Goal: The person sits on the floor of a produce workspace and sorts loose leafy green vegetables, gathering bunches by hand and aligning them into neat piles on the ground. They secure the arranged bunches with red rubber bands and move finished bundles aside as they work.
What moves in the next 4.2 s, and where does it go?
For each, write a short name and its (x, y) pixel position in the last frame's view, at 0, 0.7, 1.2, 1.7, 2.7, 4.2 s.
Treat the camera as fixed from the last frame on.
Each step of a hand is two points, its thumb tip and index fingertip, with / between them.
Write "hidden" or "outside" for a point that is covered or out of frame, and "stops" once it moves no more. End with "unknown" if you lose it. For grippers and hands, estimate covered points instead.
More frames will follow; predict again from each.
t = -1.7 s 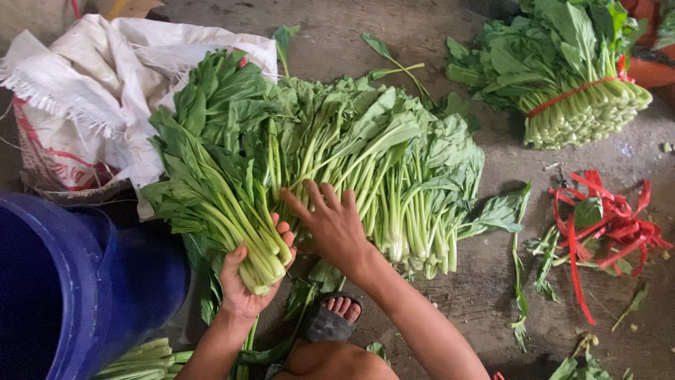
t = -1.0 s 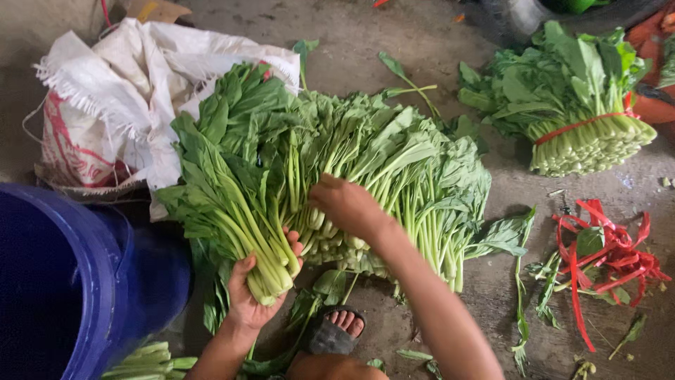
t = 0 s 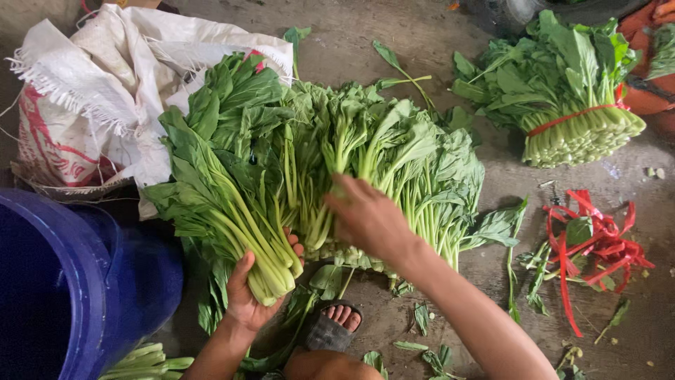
large bunch of leafy greens: (221, 206) (226, 205) (234, 208) (263, 195) (264, 194) (259, 181)
left hand: (247, 252)/(284, 231) (259, 252)/(291, 225) (283, 261)/(304, 237) (323, 229)/(331, 200) (306, 240)/(330, 209) (302, 241)/(327, 224)
right hand: (340, 225)/(325, 186) (365, 200)/(384, 165) (402, 218)/(418, 198) (469, 161)/(474, 137) (421, 218)/(429, 209) (367, 224)/(349, 213)

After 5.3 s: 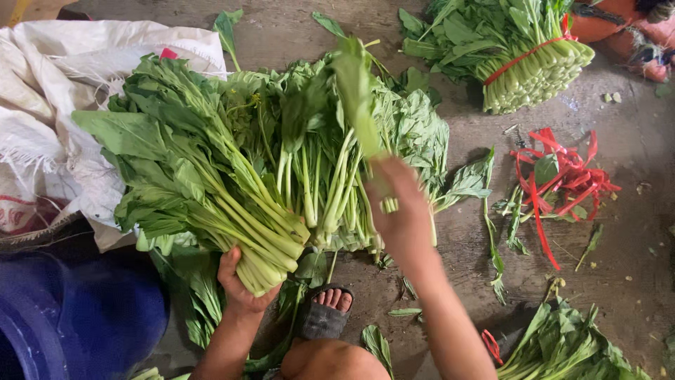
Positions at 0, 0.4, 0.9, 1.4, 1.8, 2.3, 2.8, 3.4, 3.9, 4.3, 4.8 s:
large bunch of leafy greens: (195, 185) (199, 179) (199, 183) (205, 182) (208, 172) (227, 176) (382, 235) (375, 347) (505, 324) outside outside
left hand: (234, 248)/(264, 207) (230, 250)/(267, 207) (233, 246)/(268, 204) (241, 242)/(271, 215) (258, 238)/(280, 221) (280, 249)/(293, 227) (342, 317)/(348, 291) (349, 331)/(352, 310) (411, 378)/(417, 359) outside outside
right hand: (363, 190)/(361, 164) (336, 228)/(340, 182) (387, 190)/(392, 161) (374, 185)/(383, 116) (289, 226)/(301, 195) (285, 236)/(295, 205) (411, 366)/(409, 337) (375, 362)/(386, 344) outside outside outside

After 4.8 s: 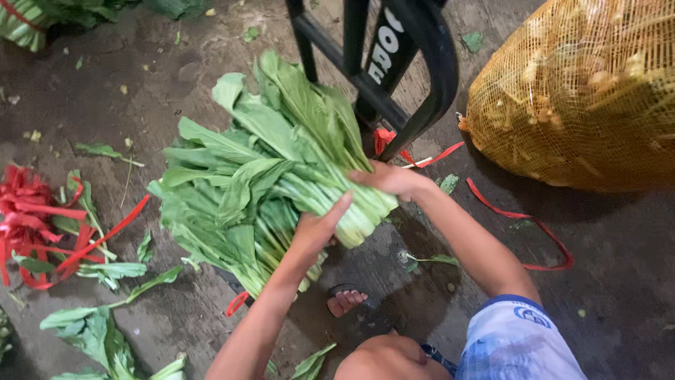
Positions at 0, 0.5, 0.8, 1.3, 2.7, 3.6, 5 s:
large bunch of leafy greens: (301, 153) (299, 157) (299, 157) (302, 148) (287, 126) (287, 126) hidden
left hand: (347, 196)/(349, 194) (336, 200)/(335, 202) (306, 197)/(304, 193) (260, 129)/(233, 144) (341, 153)/(336, 124) (197, 335)/(195, 321) outside/(227, 373)
right hand: (355, 175)/(354, 171) (352, 175)/(354, 163) (339, 212)/(366, 154) (341, 217)/(364, 149) (346, 204)/(374, 146) (350, 151)/(362, 105) (139, 251)/(147, 232)

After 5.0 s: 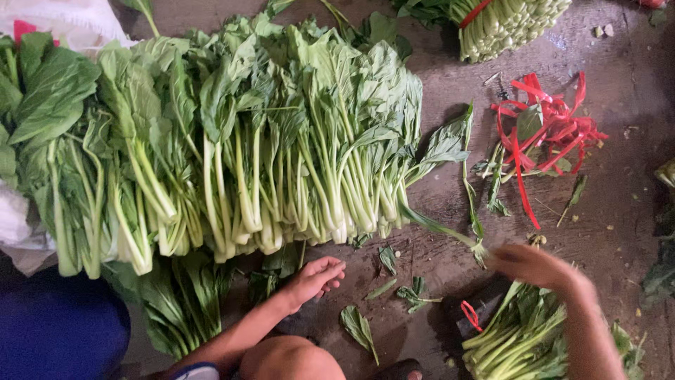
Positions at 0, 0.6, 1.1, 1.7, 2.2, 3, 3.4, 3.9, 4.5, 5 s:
medium bunch of leafy greens: hidden (305, 136) (312, 135) (298, 129) (319, 155) (342, 166) (254, 146) (309, 174) (328, 158) (342, 178)
left hand: (339, 267)/(342, 272) (335, 259)/(342, 260) (299, 237)/(313, 222) (272, 163)/(290, 167) (300, 213)/(312, 197) (345, 229)/(346, 214) (260, 232)/(280, 212) (349, 221)/(359, 202) (365, 209)/(384, 199) (393, 233)/(409, 224)
right hand: (491, 261)/(494, 259) (306, 231)/(308, 169) (338, 187)/(343, 143) (326, 164)/(322, 167) (341, 224)/(339, 195) (357, 248)/(355, 208) (434, 219)/(426, 198) (653, 254)/(667, 237) (384, 246)/(387, 205) (443, 284)/(440, 219)

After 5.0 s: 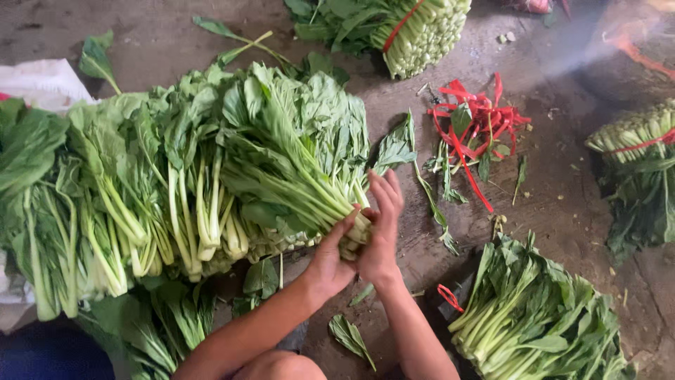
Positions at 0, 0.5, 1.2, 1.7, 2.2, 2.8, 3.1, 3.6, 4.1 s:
medium bunch of leafy greens: (290, 174) (313, 189) (475, 285) outside outside outside outside hidden hidden
left hand: (348, 219)/(364, 211) (367, 240)/(385, 235) outside outside outside outside outside (396, 278)/(405, 263) (179, 259)/(175, 253)
right hand: (386, 241)/(379, 193) (403, 300)/(403, 243) (454, 364)/(461, 326) outside outside outside outside (496, 292)/(500, 280) (283, 221)/(280, 208)

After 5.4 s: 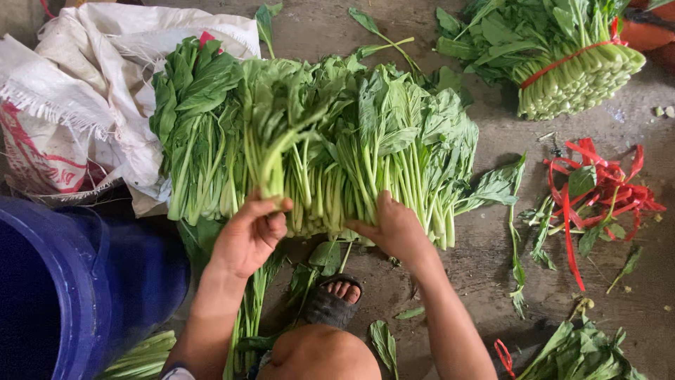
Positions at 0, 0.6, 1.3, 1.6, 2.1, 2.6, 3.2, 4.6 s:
small bunch of leafy greens: (276, 132) (342, 155) (348, 131) (355, 134) (338, 120) (322, 106) (348, 113) (345, 121)
leafy green stalk: hidden hidden hidden hidden (247, 133) (231, 135) (213, 142) hidden
left hand: (267, 202)/(273, 194) (344, 220)/(330, 211) (257, 188)/(245, 167) (207, 188)/(211, 177) (257, 164)/(229, 152) (216, 174)/(230, 172) (201, 184)/(214, 186) (281, 194)/(236, 155)
right hand: (350, 223)/(382, 206) (338, 190)/(353, 192) (342, 173)/(340, 165) (345, 179)/(341, 169) (317, 175)/(324, 164) (311, 160)/(318, 154) (350, 145)/(340, 134) (341, 148)/(330, 144)

